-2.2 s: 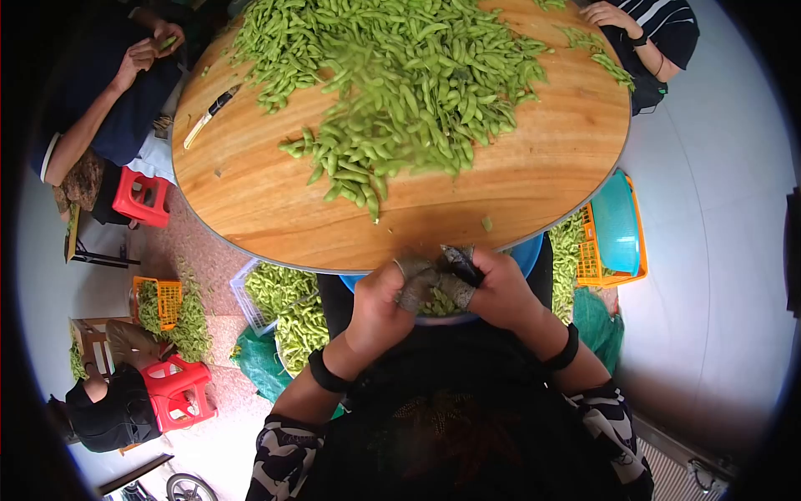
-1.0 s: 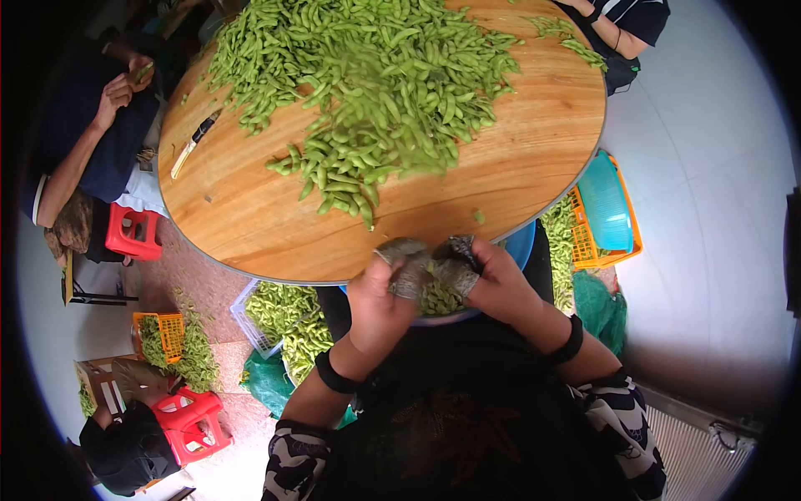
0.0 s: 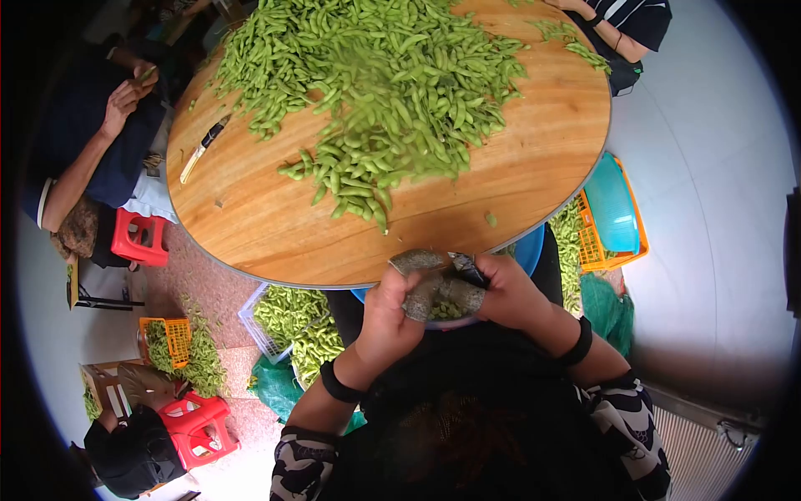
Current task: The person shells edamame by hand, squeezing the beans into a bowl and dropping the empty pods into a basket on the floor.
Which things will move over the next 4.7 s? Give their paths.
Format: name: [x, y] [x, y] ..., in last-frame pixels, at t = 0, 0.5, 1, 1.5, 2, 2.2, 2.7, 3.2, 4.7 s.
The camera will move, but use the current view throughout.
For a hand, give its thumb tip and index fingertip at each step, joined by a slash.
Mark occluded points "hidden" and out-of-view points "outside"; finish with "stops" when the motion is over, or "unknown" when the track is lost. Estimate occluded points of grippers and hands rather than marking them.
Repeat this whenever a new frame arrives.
small black knife: [464, 267] [480, 281] [473, 265] [425, 142] [472, 218] [467, 230] [463, 233] [487, 220] [485, 225]
green edamame pod: [441, 274] [415, 275] hidden hidden hidden hidden hidden hidden hidden
green edamame pod: hidden hidden hidden hidden [424, 212] [430, 219] [442, 233] [451, 234] [444, 246]
left hand: [422, 283]/[430, 261] [419, 287]/[419, 258] [302, 351]/[294, 342] [357, 279]/[352, 267] [429, 243]/[430, 215] [431, 247]/[432, 222] [433, 252]/[432, 238] [444, 260]/[451, 256] [428, 243]/[438, 234]
right hand: [450, 294]/[449, 271] [475, 287]/[477, 267] [471, 274]/[471, 255] [425, 155]/[435, 143] [456, 237]/[447, 218] [464, 253]/[447, 221] [470, 252]/[442, 234] [470, 234]/[460, 223] [470, 246]/[468, 236]

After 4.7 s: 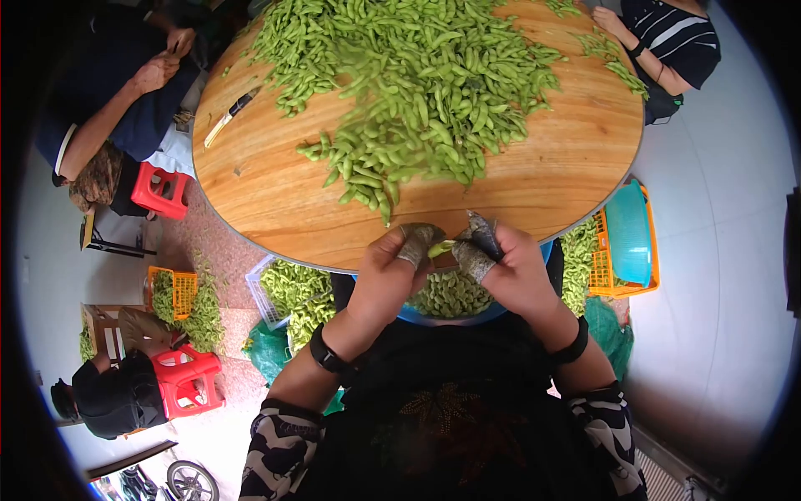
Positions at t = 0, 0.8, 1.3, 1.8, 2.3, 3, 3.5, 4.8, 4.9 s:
small black knife: [483, 235] [470, 265] [470, 252] [447, 256] [459, 273] [464, 257] [477, 259] [463, 309] [462, 312]
green edamame pod: [439, 249] [415, 229] [427, 243] [429, 255] [430, 264] [441, 266] [445, 268] [351, 286] [332, 290]
left hand: [425, 243]/[436, 236] [419, 246]/[431, 246] [423, 261]/[438, 263] [418, 281]/[422, 270] [427, 282]/[429, 265] [428, 264]/[436, 286] [435, 271]/[442, 284] [351, 282]/[357, 286] [331, 289]/[336, 294]
right hand: [464, 254]/[465, 244] [446, 281]/[449, 257] [466, 268]/[453, 236] [447, 279]/[426, 248] [447, 290]/[436, 258] [439, 282]/[447, 264] [463, 282]/[463, 264] [489, 269]/[485, 251] [466, 316]/[461, 301]

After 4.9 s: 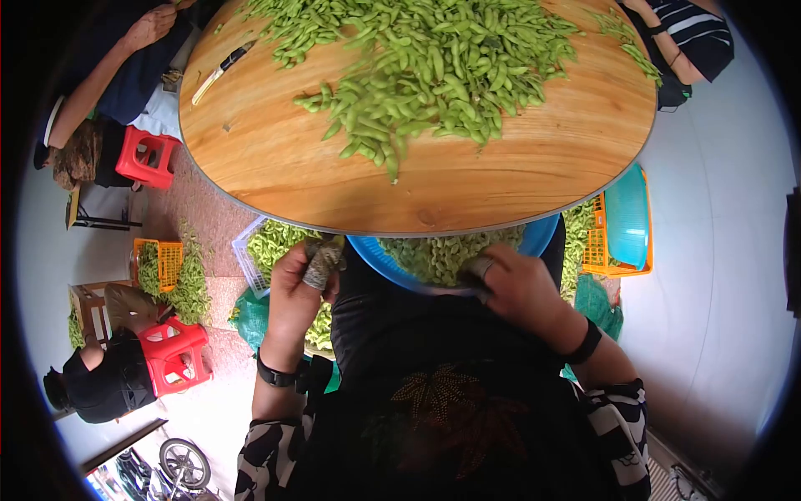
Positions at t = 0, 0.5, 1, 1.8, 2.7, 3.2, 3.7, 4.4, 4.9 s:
small black knife: [473, 281] [416, 245] [446, 244] [489, 252] [621, 225] [630, 228] [467, 144] [485, 211] [472, 244]
green edamame pod: hidden hidden hidden hidden hidden [399, 99] [428, 153] [439, 179] [448, 236]
bunch of edamame pods: [372, 125] [372, 125] [372, 125] [372, 125] [422, 127] [407, 147] stops
left hand: [330, 252]/[336, 258] [283, 312]/[272, 306] [276, 312]/[275, 305] [334, 282]/[330, 275] [393, 131]/[384, 120] [399, 105]/[400, 92] [405, 149]/[415, 142] [438, 211]/[445, 208] [442, 266]/[448, 255]
right hand: [476, 285]/[472, 268] [427, 248]/[419, 236] [447, 255]/[442, 240] [483, 265]/[477, 241] [613, 226]/[623, 220] [619, 224]/[630, 208] [449, 164]/[451, 146] [475, 236]/[464, 201] [482, 261]/[459, 227]

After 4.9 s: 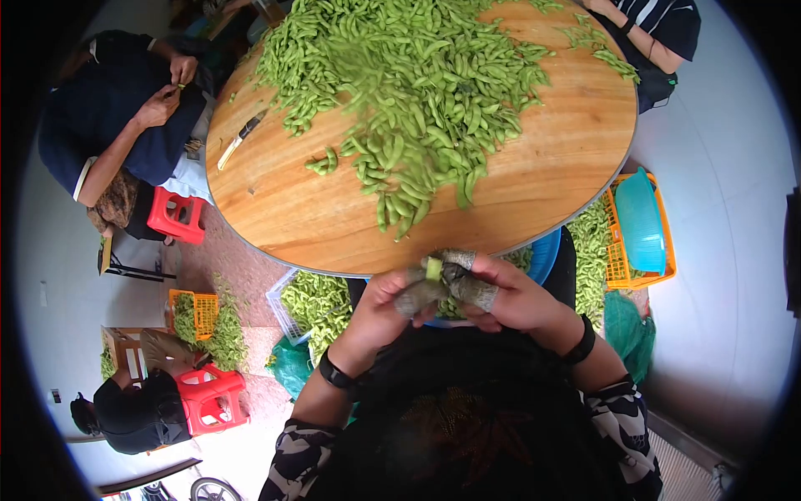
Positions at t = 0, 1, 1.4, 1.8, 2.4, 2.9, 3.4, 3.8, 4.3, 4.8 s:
small black knife: [456, 273] [456, 284] [474, 284] [488, 273] [483, 203] [474, 225] [469, 260] [463, 269] [477, 275] [468, 189]
green edamame pod: [434, 269] [442, 296] [451, 295] [405, 299] hidden hidden hidden hidden hidden hidden
green edamame pod: hidden hidden hidden hidden [413, 240] [437, 216] [452, 260] [446, 265] [459, 287] hidden
green edamame pod: hidden hidden hidden hidden hidden hidden [467, 195] [467, 195] [467, 195] [462, 216]
left hand: [433, 295]/[438, 286] [432, 318]/[443, 314] [433, 320]/[450, 315] [386, 321]/[402, 296] [409, 264]/[415, 241] [433, 234]/[437, 230] [448, 276]/[454, 272] [436, 274]/[431, 270] [445, 308]/[449, 301] [340, 348]/[340, 328]
right hand: [466, 287]/[443, 261] [455, 302]/[457, 277] [468, 303]/[473, 281] [483, 281]/[491, 263] [471, 217]/[477, 200] [473, 240]/[459, 212] [470, 279]/[448, 255] [462, 280]/[444, 251] [477, 293]/[473, 266] [460, 213]/[479, 194]

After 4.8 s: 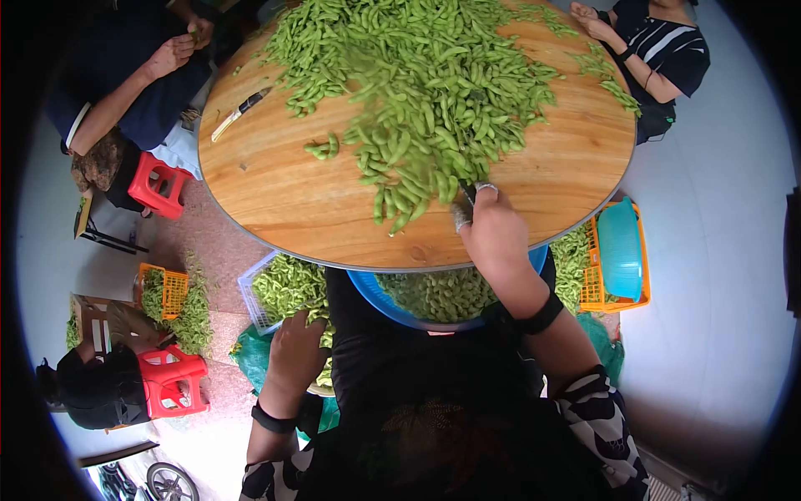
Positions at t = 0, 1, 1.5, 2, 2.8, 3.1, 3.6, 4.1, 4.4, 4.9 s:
small black knife: [469, 193] [469, 266] [466, 267] [480, 277] [470, 273] [466, 182] [480, 259] [475, 260] [471, 262] [475, 254]
green edamame pod: [462, 218] [446, 256] [448, 267] [457, 269] [418, 261] hidden hidden hidden hidden hidden
green edamame pod: hidden hidden hidden hidden hidden hidden [459, 249] [452, 248] [453, 256] [454, 274]
left hand: [319, 340]/[321, 320] [436, 281]/[444, 274] [442, 290]/[440, 283] [445, 284]/[445, 284] [410, 283]/[411, 268] [323, 329]/[319, 316] [452, 261]/[445, 257] [439, 273]/[445, 258] [443, 275]/[448, 267] [437, 276]/[448, 278]
right hand: [459, 216]/[480, 199] [464, 289]/[455, 248] [470, 287]/[445, 264] [470, 288]/[456, 266] [466, 278]/[467, 258] [452, 203]/[468, 185] [474, 269]/[470, 236] [474, 279]/[459, 247] [466, 281]/[451, 249] [469, 273]/[457, 259]

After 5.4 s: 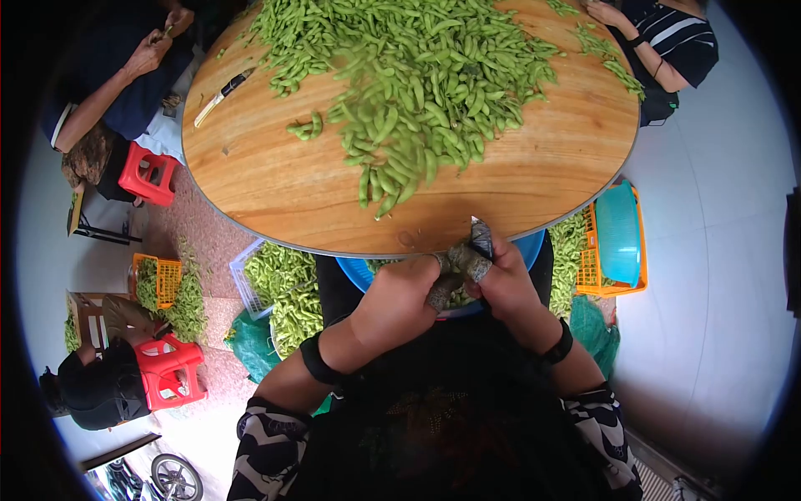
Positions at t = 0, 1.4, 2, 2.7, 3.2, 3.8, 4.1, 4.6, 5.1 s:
small black knife: [481, 238] [477, 251] [461, 228] [482, 229] [451, 242] [458, 258] [475, 258] [450, 261] [461, 246]
green edamame pod: [447, 266] [445, 255] [357, 277] hidden hidden hidden hidden hidden hidden
green edamame pod: hidden hidden hidden [434, 224] [434, 241] [434, 251] [449, 262] [424, 263] [403, 271]
left hand: [444, 285]/[443, 271] [429, 277]/[441, 274] [360, 305]/[367, 280] [431, 254]/[436, 236] [427, 261]/[427, 249] [415, 261]/[414, 259] [433, 283]/[437, 284] [419, 289]/[408, 288] [387, 290]/[394, 284]
right hand: [456, 253]/[453, 253] [450, 274]/[461, 252] [454, 239]/[455, 221] [463, 251]/[463, 213] [453, 265]/[435, 223] [464, 278]/[444, 249] [461, 275]/[455, 243] [445, 278]/[444, 256] [444, 258]/[451, 242]

